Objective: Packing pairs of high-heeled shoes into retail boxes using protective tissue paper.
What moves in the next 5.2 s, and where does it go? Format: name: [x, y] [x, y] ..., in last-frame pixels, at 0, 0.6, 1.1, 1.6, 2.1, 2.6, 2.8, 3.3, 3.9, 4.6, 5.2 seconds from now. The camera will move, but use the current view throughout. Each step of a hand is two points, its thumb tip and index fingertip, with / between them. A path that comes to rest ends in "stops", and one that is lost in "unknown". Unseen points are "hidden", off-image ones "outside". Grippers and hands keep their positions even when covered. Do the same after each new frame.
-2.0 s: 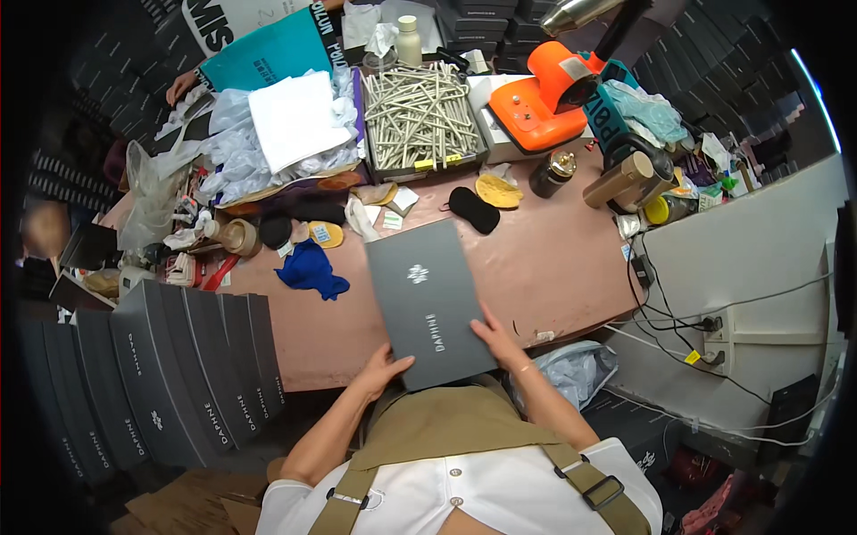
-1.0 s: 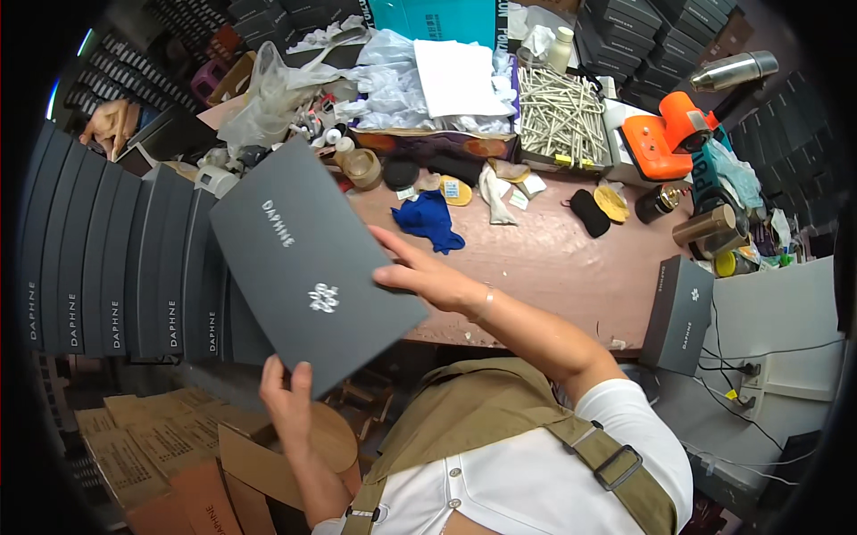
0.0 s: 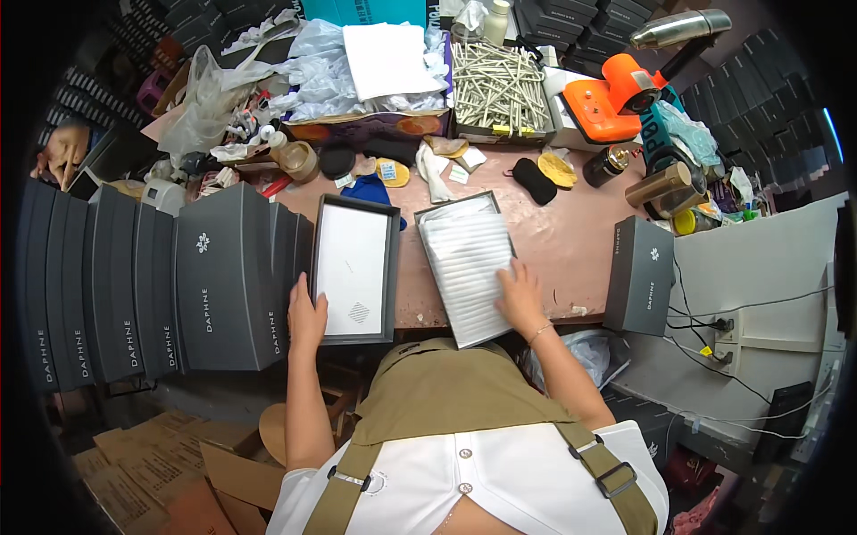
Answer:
gray shoebox base: [470, 269] [468, 261] [468, 261] [468, 261] [468, 261] [468, 261] [468, 261] [468, 261] [450, 262] stops
nude patent high-heeled shoe: hidden hidden [449, 264] [508, 322] [562, 287] stops
nude patent high-heeled shoe: hidden hidden hidden hidden hidden hidden [458, 252] [458, 252] [458, 252] [446, 262] [431, 281]
white fabric shoe bag: hidden [442, 257] [450, 263] [509, 321] [564, 287] stops
white fabric shoe bag: hidden hidden hidden hidden hidden hidden [458, 252] [458, 252] [458, 252] [442, 255] [429, 277]
white ribbed foam sheet: [469, 267] [454, 256] [435, 270] [425, 259] [426, 278] [393, 259] [394, 257] [398, 253] [433, 280] [468, 274] [468, 274]
white tissue paper sheet: hidden hidden hidden hidden [475, 245] [461, 230] [530, 239] [523, 227] [506, 223] stops
left hand: [324, 292]/[310, 273] [488, 337]/[488, 309] [465, 307]/[450, 276] [442, 296]/[431, 267] [461, 324]/[454, 310] [414, 284]/[405, 267] [409, 282]/[395, 261] [405, 264]/[399, 260] [418, 275]/[404, 259] [415, 255]/[441, 248] [406, 261]/[444, 257]
right hand: [496, 299]/[496, 273] [461, 313]/[450, 297] [461, 301]/[466, 272] [522, 324]/[507, 319] [513, 280]/[524, 240] [494, 253]/[490, 248] [533, 265]/[530, 259] [439, 262]/[442, 221] [492, 240]/[488, 243] [459, 233]/[457, 206] [446, 315]/[450, 303]

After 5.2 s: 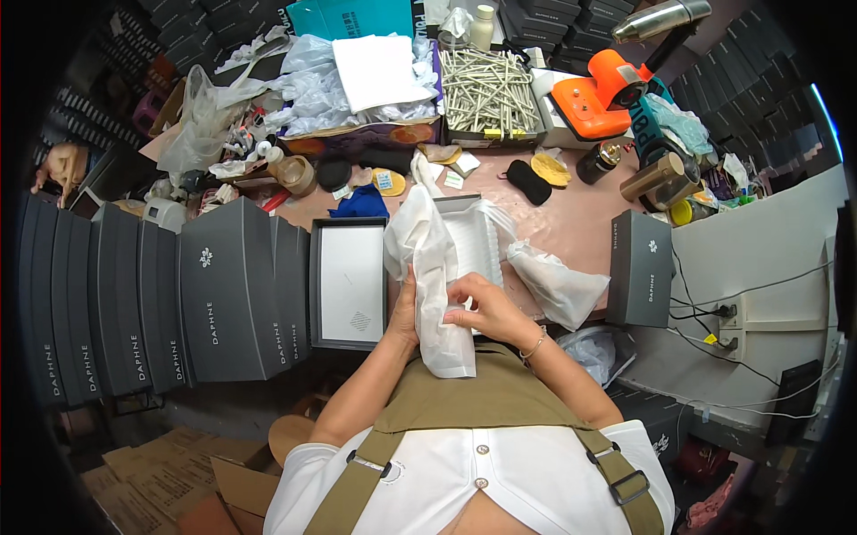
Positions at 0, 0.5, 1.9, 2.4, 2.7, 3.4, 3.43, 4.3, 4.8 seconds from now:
nude patent high-heeled shoe: [558, 285] [558, 285] [558, 285] [566, 281] [544, 272] [438, 274] [436, 275] [527, 229] [529, 237]
nude patent high-heeled shoe: [433, 285] [414, 287] [428, 289] [362, 263] [353, 264] stops
white fabric shoe bag: [558, 285] [558, 285] [558, 285] [567, 281] [542, 269] [439, 271] [437, 272] [406, 268] [451, 245]
white fabric shoe bag: [430, 281] [398, 267] [342, 268] stops
paper shoe support stick: hidden hidden hidden hidden hidden hidden hidden [518, 242] [523, 259]
white foam stuffing piece: hidden hidden [429, 265] [365, 240] hidden hidden hidden hidden hidden
left hand: [406, 266]/[444, 261] [371, 262]/[408, 252] [420, 273]/[435, 270] [358, 256]/[333, 233] [434, 307]/[416, 258] [415, 310]/[413, 287] [408, 311]/[409, 288] [314, 267]/[342, 252] [469, 276]/[458, 247]
right hand: [449, 318]/[452, 305] [454, 275]/[460, 263] [479, 261]/[468, 237] [509, 284]/[514, 278] [539, 282]/[545, 260] [460, 250]/[467, 225] [457, 254]/[460, 230] [559, 223]/[553, 226] [540, 217]/[543, 202]

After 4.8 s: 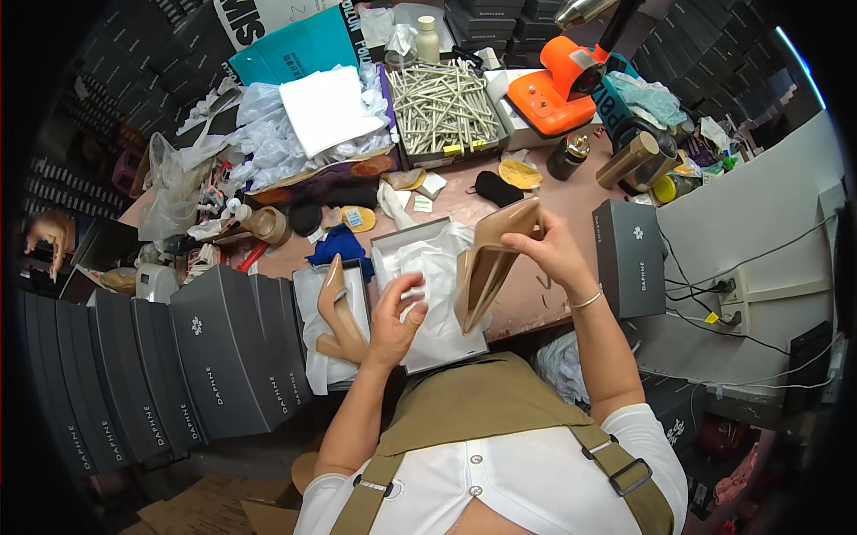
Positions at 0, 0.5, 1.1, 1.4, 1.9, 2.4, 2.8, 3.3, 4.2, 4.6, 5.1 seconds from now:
nude patent high-heeled shoe: [490, 263] [403, 286] [425, 316] [426, 325] [379, 331] [393, 337] [388, 338] [377, 345] [371, 359] [386, 336] [380, 328]
paper shoe support stick: [490, 284] [425, 296] hidden hidden hidden hidden hidden hidden hidden hidden hidden
white toe-shaped insert: hidden hidden hidden hidden [376, 315] [379, 317] [392, 306] [435, 265] stops
left hand: [440, 309]/[426, 281] [396, 282]/[379, 273] [375, 311]/[409, 286] [381, 312]/[412, 296] [345, 313]/[374, 302] [359, 322]/[389, 311] [351, 326]/[381, 314] [345, 323]/[372, 312] [302, 287]/[328, 289] [320, 343]/[343, 303] [299, 288]/[335, 281]
right hand: [499, 239]/[502, 220] [428, 311]/[437, 307] [402, 303]/[397, 293] [396, 312]/[397, 305] [406, 291]/[401, 276] [396, 318]/[390, 306] [413, 310]/[407, 302] [340, 330]/[348, 320] [384, 354]/[371, 325] [397, 308]/[348, 273] [382, 363]/[359, 303]

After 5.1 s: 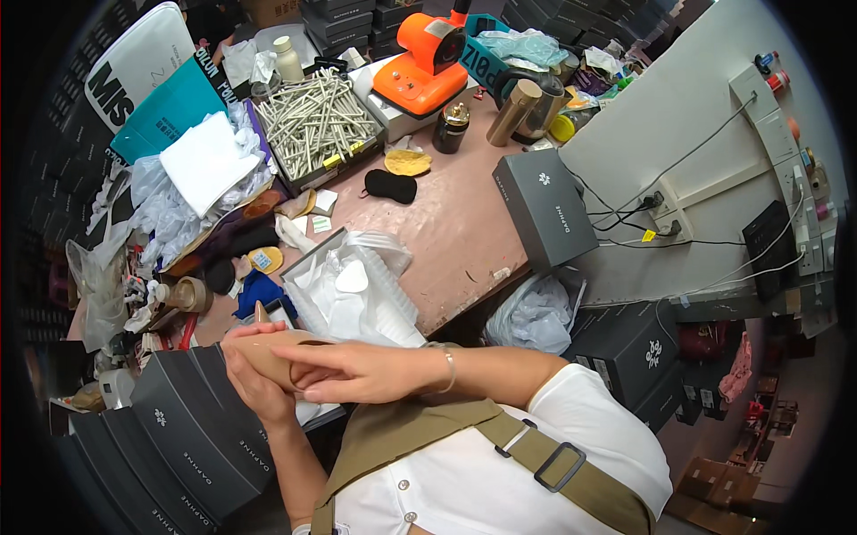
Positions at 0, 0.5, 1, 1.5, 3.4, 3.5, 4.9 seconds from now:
nude patent high-heeled shoe: [295, 362] [335, 361] [320, 367] [315, 366] [313, 365] [317, 362] [330, 356]
white toe-shaped insert: [351, 277] [351, 277] [351, 277] [351, 277] [305, 349] [308, 345] hidden
left hand: [221, 345]/[252, 328] [260, 306]/[273, 294] [267, 345]/[281, 324] [274, 355]/[313, 336] [277, 364]/[310, 340] [283, 359]/[312, 337] [294, 350]/[321, 331]
right hand: [316, 394]/[276, 342] [298, 346]/[299, 331] [290, 357]/[277, 326] [369, 280]/[358, 269] [328, 335]/[320, 335] [326, 339]/[314, 334] [330, 316]/[320, 304]

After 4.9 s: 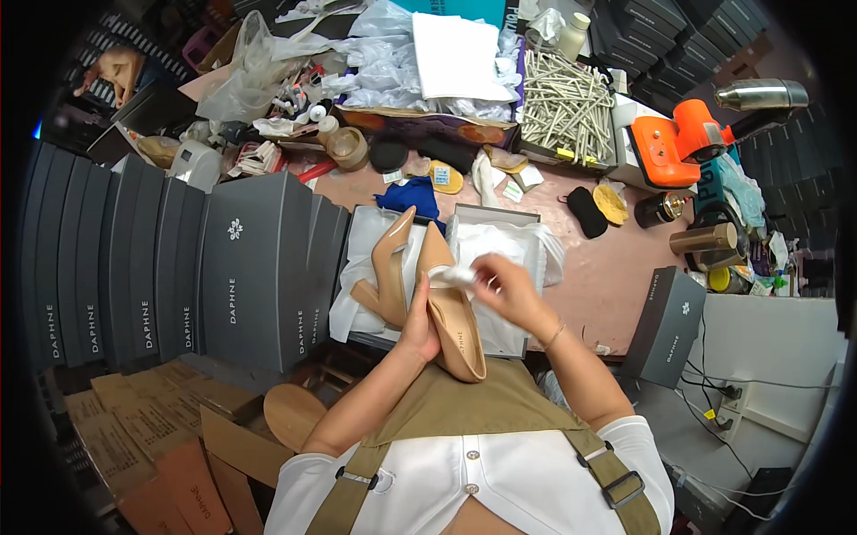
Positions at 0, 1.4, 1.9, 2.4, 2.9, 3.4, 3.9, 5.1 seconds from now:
nude patent high-heeled shoe: [451, 308] [492, 282] [505, 282] stops
nude patent high-heeled shoe: [387, 266] [391, 264] [413, 281] [441, 315] [451, 317] [434, 311] [437, 315] [428, 324]
white foam stuffing piece: [453, 276] [494, 253] [497, 257] stops
white toe-shaped insert: hidden hidden hidden hidden hidden [437, 295] hidden [498, 283]
white foam stuffing piece: hidden hidden [411, 249] [429, 280] [435, 285] [466, 260] [496, 235] [496, 235]
left hand: [421, 276]/[453, 278] [392, 255]/[366, 231] [401, 271]/[415, 266] [411, 286]/[436, 285] [418, 289]/[439, 286] [404, 288]/[428, 284] [404, 291]/[428, 287] [391, 242]/[413, 254]
right hand: [480, 278]/[480, 262] [495, 255]/[506, 222] [457, 282]/[468, 240] [431, 290]/[443, 272] [444, 299]/[454, 293] [449, 297]/[459, 280] [438, 301]/[440, 294] [387, 298]/[399, 287]

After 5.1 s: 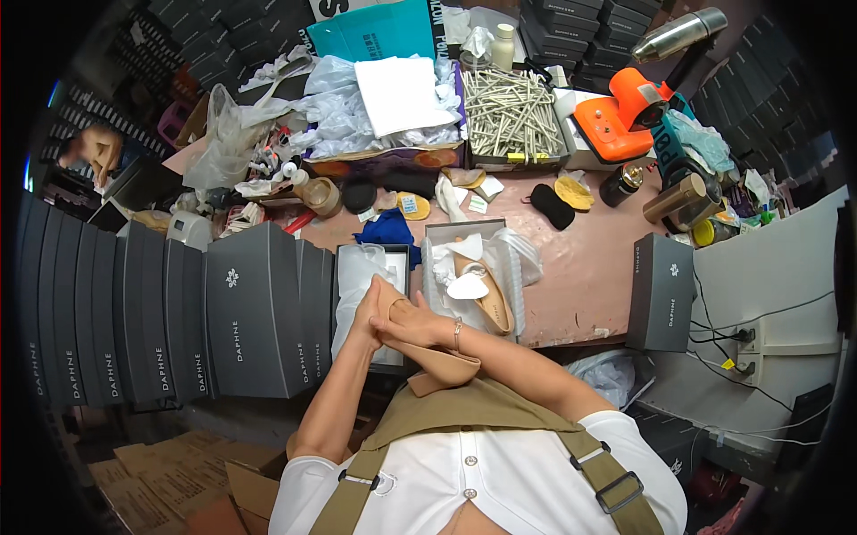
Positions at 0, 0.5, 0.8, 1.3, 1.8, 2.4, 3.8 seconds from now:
nude patent high-heeled shoe: [419, 340] [400, 321] [413, 320] [398, 333] [438, 339] [401, 329] [422, 329]
white toe-shaped insert: [467, 286] [467, 286] [467, 286] [467, 286] [467, 286] [467, 286] [405, 307]
left hand: [369, 273]/[393, 280] [345, 281]/[362, 264] [366, 326]/[377, 289] [366, 317]/[382, 293] [388, 266]/[406, 264] [363, 313]/[391, 302] [377, 310]/[411, 299]
right hand: [373, 321]/[386, 313] [427, 304]/[413, 271] [429, 315]/[396, 266] [409, 348]/[391, 291] [408, 318]/[406, 291] [415, 318]/[411, 303] [418, 332]/[418, 324]

